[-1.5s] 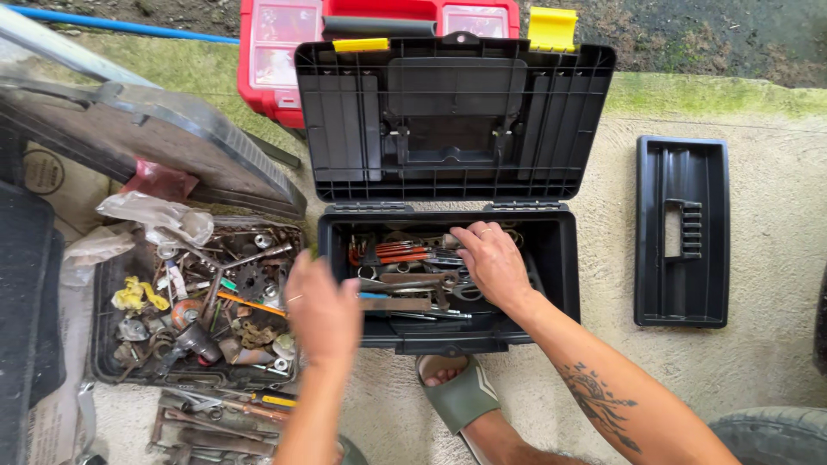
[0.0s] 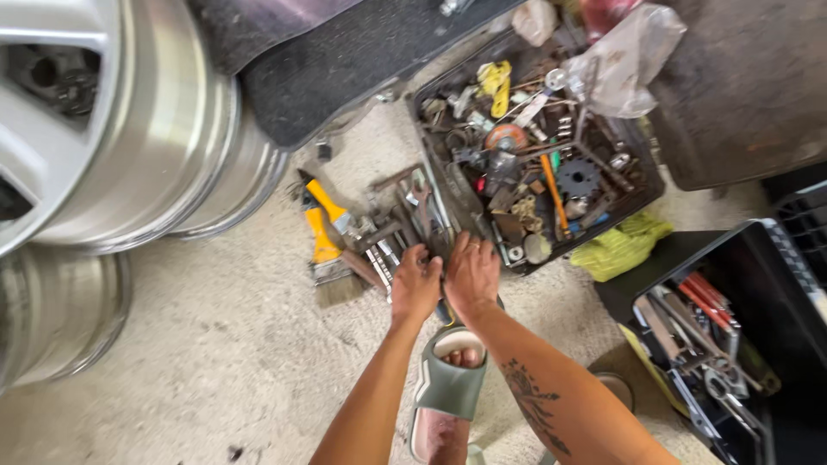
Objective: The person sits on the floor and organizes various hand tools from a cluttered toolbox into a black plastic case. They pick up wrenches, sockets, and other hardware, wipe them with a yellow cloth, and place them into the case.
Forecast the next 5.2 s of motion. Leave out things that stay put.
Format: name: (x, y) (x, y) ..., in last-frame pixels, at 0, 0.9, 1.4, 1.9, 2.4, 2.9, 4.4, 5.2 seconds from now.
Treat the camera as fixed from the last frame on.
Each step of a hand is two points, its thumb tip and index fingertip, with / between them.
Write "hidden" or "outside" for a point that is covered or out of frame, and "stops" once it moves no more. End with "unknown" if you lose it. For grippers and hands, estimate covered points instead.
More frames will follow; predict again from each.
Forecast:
long screwdriver with orange handle: hidden (474, 280) (535, 307) outside (804, 400) (512, 267) (338, 297) (338, 297)
left hand: (436, 260)/(421, 248) (477, 279)/(482, 277) (539, 303)/(539, 300) (622, 369)/(611, 311) (605, 367)/(593, 315) (546, 313)/(561, 303) (392, 254)/(403, 257) (394, 254)/(397, 250)
right hand: (444, 260)/(464, 242) (667, 331)/(662, 291) (620, 382)/(632, 331) outside (822, 447)/(795, 426) (536, 367)/(536, 338) (439, 249)/(442, 233) (428, 239)/(429, 225)

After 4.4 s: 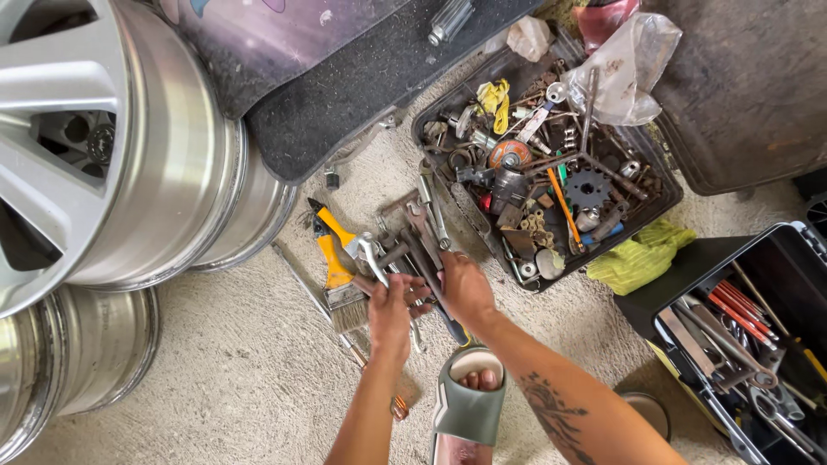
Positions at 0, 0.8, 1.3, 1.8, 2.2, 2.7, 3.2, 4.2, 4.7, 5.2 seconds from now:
bunch of wrenches and a file: (381, 265) (385, 278) (377, 285) (393, 275) (380, 282) (417, 266) (783, 285) (680, 351) (706, 357) (705, 344)
left hand: (396, 277)/(408, 280) (398, 279)/(401, 274) (381, 277)/(391, 274) (409, 274)/(406, 270) (397, 276)/(398, 281) (448, 292)/(458, 266) outside (727, 348)/(724, 337) (764, 387)/(769, 354) (391, 312)/(384, 304)
right hand: (445, 271)/(447, 254) (432, 261)/(433, 246) (444, 240)/(446, 218) (438, 238)/(445, 231) (428, 248)/(443, 228) (453, 324)/(459, 280) outside outside outside (526, 322)/(527, 306)

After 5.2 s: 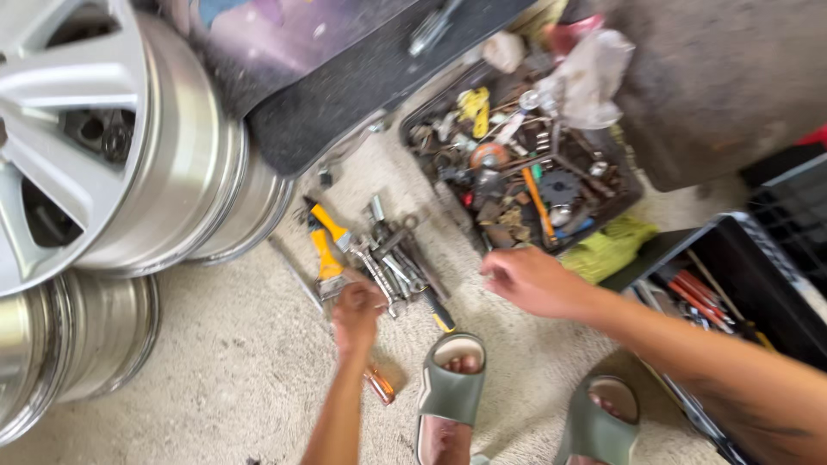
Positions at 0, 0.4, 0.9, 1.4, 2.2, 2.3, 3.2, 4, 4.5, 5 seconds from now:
bunch of spanners and socket handles: (401, 262) (387, 248) (389, 252) (378, 275) (348, 296) (349, 297) (350, 294) (354, 299) (352, 297) (359, 294)
left hand: (373, 291)/(368, 285) (393, 257)/(364, 255) (384, 259)/(366, 252) (367, 263)/(369, 264) (353, 275)/(354, 279) (353, 275)/(354, 279) (365, 279)/(365, 282) (359, 277)/(361, 282) (367, 281)/(365, 284) (373, 277)/(373, 282)
right hand: (486, 286)/(487, 273) (398, 263)/(414, 239) (418, 256)/(423, 250) (397, 271)/(401, 264) (376, 277)/(375, 270) (381, 273)/(384, 264) (378, 272)/(386, 265) (383, 277)/(391, 263) (411, 260)/(427, 247) (419, 264)/(421, 251)

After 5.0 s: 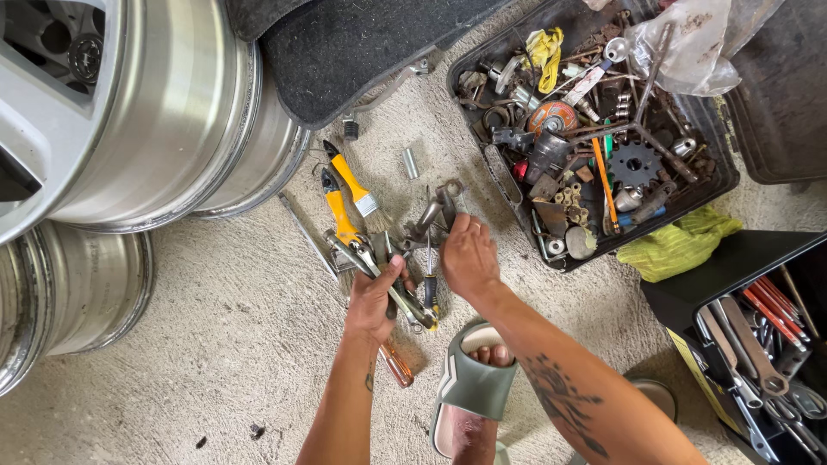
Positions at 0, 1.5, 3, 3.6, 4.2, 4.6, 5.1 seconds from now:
bunch of spanners and socket handles: (381, 278) (430, 261) (715, 359) (690, 350) (699, 343) (732, 377) (732, 363)
left hand: (400, 258)/(399, 262) (459, 271)/(459, 257) outside (792, 431)/(767, 386) outside/(804, 454) (761, 404)/(762, 363) (404, 218)/(392, 217)
right hand: (455, 243)/(459, 227) (474, 243)/(483, 237) outside outside outside outside (500, 262)/(504, 250)

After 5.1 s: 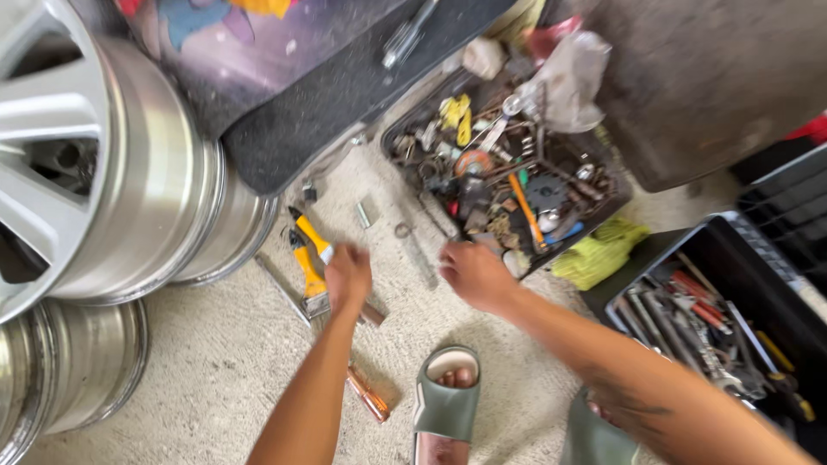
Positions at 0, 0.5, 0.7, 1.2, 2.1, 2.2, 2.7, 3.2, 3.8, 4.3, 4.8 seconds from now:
single ring wrench: (416, 253) (410, 256) (431, 231) (715, 293) (689, 316) stops
small silver socket: (363, 214) (362, 219) (396, 263) (479, 307) (509, 281) (512, 278) (530, 262) (523, 270) (493, 266) (466, 257) hidden
large dark socket: hidden hidden hidden hidden (549, 231) (580, 244) (763, 298) (750, 415) hidden hidden hidden
black sprocket: (549, 191) (549, 191) (549, 191) (549, 191) (549, 191) (549, 191) (549, 191) (549, 191) (535, 184) (512, 221) (512, 221)
left hand: (365, 249)/(355, 250) (365, 223)/(355, 223) (401, 248)/(399, 248) (491, 310)/(485, 291) (557, 250)/(532, 212) (576, 262)/(549, 218) (542, 276)/(527, 240) (544, 286)/(530, 251) (506, 273)/(491, 247) (483, 266)/(468, 240) (478, 269)/(464, 235)
right hand: (440, 271)/(443, 260) (414, 264)/(411, 251) (423, 238)/(415, 223) (692, 305)/(709, 298) (568, 273)/(576, 223) (571, 271)/(575, 223) (747, 323)/(763, 285) (763, 429)/(769, 400) (531, 185)/(570, 168) (553, 194)/(549, 187) (527, 157)/(526, 146)

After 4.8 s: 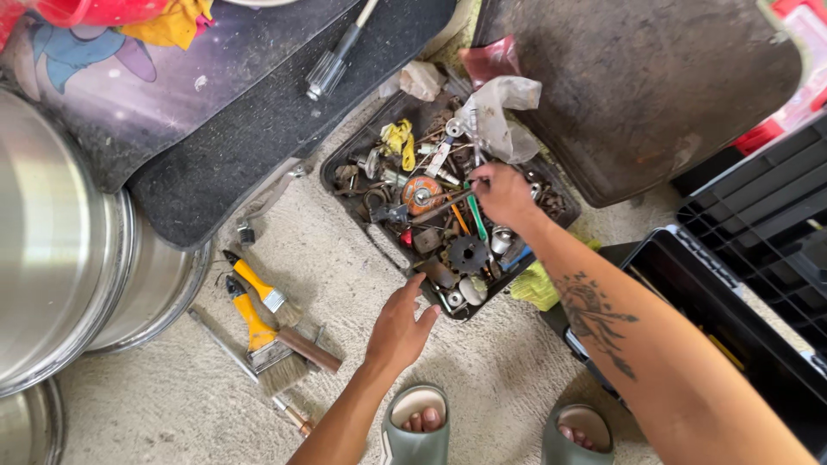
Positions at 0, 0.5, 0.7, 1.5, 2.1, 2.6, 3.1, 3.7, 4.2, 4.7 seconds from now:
Y-shaped socket wrench: (479, 183) (537, 139) (533, 148) (477, 166) stops
worn dark tool case full of hardware: (448, 198) (450, 199) (440, 201) (404, 253) (407, 245) stops
black sprocket: (468, 253) (468, 253) (468, 253) (468, 253) (468, 253) (468, 253) (418, 296) (397, 302) (377, 308) (377, 308)
long chrome socket: hidden hidden hidden hidden hidden hidden (357, 226) (363, 236) (359, 243) (393, 226)
crumpled clear plastic bag: (499, 116) (505, 102) (444, 159) stops
left hand: (435, 309)/(419, 273) (428, 290)/(416, 289) (410, 291)/(404, 290) (368, 328)/(362, 320) (402, 274)/(407, 235) (377, 283)/(354, 239) (428, 337)/(419, 298) (351, 262)/(346, 246) (331, 288)/(328, 277) (286, 371)/(284, 366)
right hand: (477, 183)/(476, 172) (531, 138)/(531, 132) (527, 146)/(527, 140) (467, 182)/(468, 159) (429, 272)/(412, 246) (418, 232)/(418, 205) (424, 244)/(418, 236) (386, 276)/(379, 267) (383, 261)/(384, 240) (396, 251)/(404, 241)

